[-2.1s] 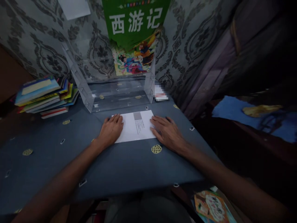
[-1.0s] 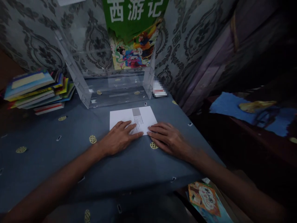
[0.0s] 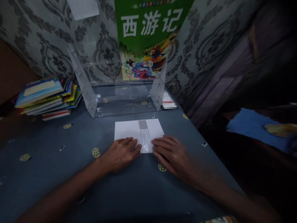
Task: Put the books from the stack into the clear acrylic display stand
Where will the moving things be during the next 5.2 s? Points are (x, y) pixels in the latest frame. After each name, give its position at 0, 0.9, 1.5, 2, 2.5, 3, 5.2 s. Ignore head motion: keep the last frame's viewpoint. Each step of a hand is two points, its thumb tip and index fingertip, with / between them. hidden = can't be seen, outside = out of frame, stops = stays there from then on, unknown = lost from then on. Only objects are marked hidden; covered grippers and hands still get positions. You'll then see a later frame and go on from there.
white instruction booklet: (140, 136) (137, 139) (136, 141) (135, 139) (134, 136) (142, 128) (149, 80)
left hand: (139, 153)/(140, 147) (118, 162)/(125, 153) (120, 161)/(127, 152) (122, 156)/(131, 147) (120, 147)/(121, 151) (117, 139)/(117, 148) (123, 99)/(128, 88)
right hand: (153, 150)/(147, 149) (146, 164)/(138, 156) (162, 160)/(153, 154) (144, 155)/(139, 146) (157, 137)/(155, 133) (164, 130)/(158, 127) (158, 97)/(156, 93)

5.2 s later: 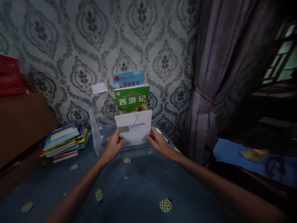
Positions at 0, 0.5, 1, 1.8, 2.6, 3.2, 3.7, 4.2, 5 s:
white instruction booklet: (134, 128) (129, 90) (131, 99) (133, 106) stops
left hand: (122, 138)/(125, 131) (116, 104)/(118, 96) (120, 109)/(121, 102) (122, 109)/(120, 105) (122, 109)/(116, 102) (122, 111)/(117, 105) (113, 134)/(116, 125) unknown

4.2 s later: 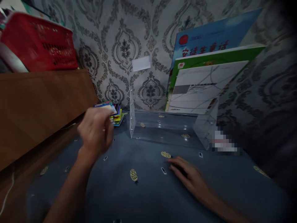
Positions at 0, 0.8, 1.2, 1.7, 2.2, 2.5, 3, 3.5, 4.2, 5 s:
blue carp storybook: (107, 109) (103, 111) (102, 115) (98, 103) (102, 125) (114, 149) (149, 181) (174, 197) stops
right hand: (171, 165)/(166, 165) (171, 165)/(167, 167) (144, 155)/(142, 153) (113, 112)/(112, 114) (120, 114)/(112, 116) (118, 134)/(118, 133) (151, 162)/(152, 157) (183, 173)/(182, 164) (154, 172)/(150, 155) (190, 168)/(178, 156)

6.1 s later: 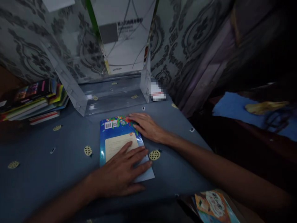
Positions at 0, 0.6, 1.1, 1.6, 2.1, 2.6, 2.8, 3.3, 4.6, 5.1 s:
blue carp storybook: (123, 147) (123, 146) (124, 149) (125, 164) (128, 163) (127, 149) (130, 146) (133, 152) (133, 167) (131, 172)
left hand: (145, 187)/(153, 164) (144, 184)/(152, 164) (122, 184)/(121, 156) (120, 206)/(119, 174) (124, 199)/(122, 171) (117, 142)/(120, 132) (116, 133)/(118, 123) (115, 133)/(116, 125) (118, 144)/(121, 134) (112, 139)/(120, 139)
right hand: (133, 125)/(126, 119) (130, 135)/(122, 131) (146, 182)/(134, 161) (154, 198)/(140, 186) (157, 201)/(142, 184) (139, 163)/(129, 149) (126, 139)/(118, 128) (126, 128)/(122, 119) (158, 195)/(141, 173) (172, 193)/(149, 183)

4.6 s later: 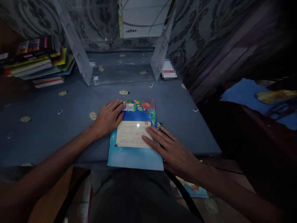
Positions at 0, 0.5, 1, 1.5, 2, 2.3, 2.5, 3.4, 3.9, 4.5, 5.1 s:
blue carp storybook: (135, 133) (136, 131) (141, 74) (137, 104) (139, 111) (139, 111) (139, 111) (140, 114) (140, 114) (138, 113) (138, 112)
left hand: (123, 113)/(127, 105) (119, 104)/(126, 108) (120, 95)/(123, 88) (115, 90)/(118, 90) (121, 99)/(120, 91) (118, 96)/(120, 92) (118, 96)/(122, 91) (119, 96)/(122, 91) (119, 96)/(122, 91) (134, 100)/(137, 95) (153, 112)/(157, 107)
right hand: (153, 156)/(142, 137) (172, 144)/(153, 135) (151, 90)/(148, 85) (150, 111)/(144, 106) (149, 115)/(146, 114) (152, 102)/(151, 104) (133, 100)/(126, 94) (137, 96)/(135, 87) (145, 92)/(142, 84) (151, 86)/(144, 82) (149, 88)/(143, 82)

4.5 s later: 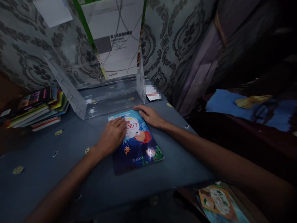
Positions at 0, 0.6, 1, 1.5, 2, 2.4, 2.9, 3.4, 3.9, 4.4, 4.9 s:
blue carp storybook: (133, 140) (132, 140) (131, 136) (132, 137) (131, 138) (131, 137) (132, 139) (116, 145) (113, 143) (114, 140) (114, 141)
left hand: (126, 129)/(128, 123) (146, 139)/(149, 132) (155, 160)/(161, 152) (156, 163)/(165, 158) (152, 165)/(160, 156) (134, 154)/(141, 149) (118, 135)/(116, 125) (111, 130)/(111, 123) (132, 142)/(127, 131) (125, 133)/(124, 137) (128, 135)/(125, 139)
right hand: (139, 112)/(132, 110) (138, 114)/(132, 110) (137, 116)/(131, 111) (137, 117)/(131, 112) (135, 123)/(131, 117) (143, 148)/(136, 133) (141, 144)/(137, 131) (137, 129)/(130, 121) (136, 116)/(130, 112) (140, 112)/(134, 108) (141, 111)/(135, 107)

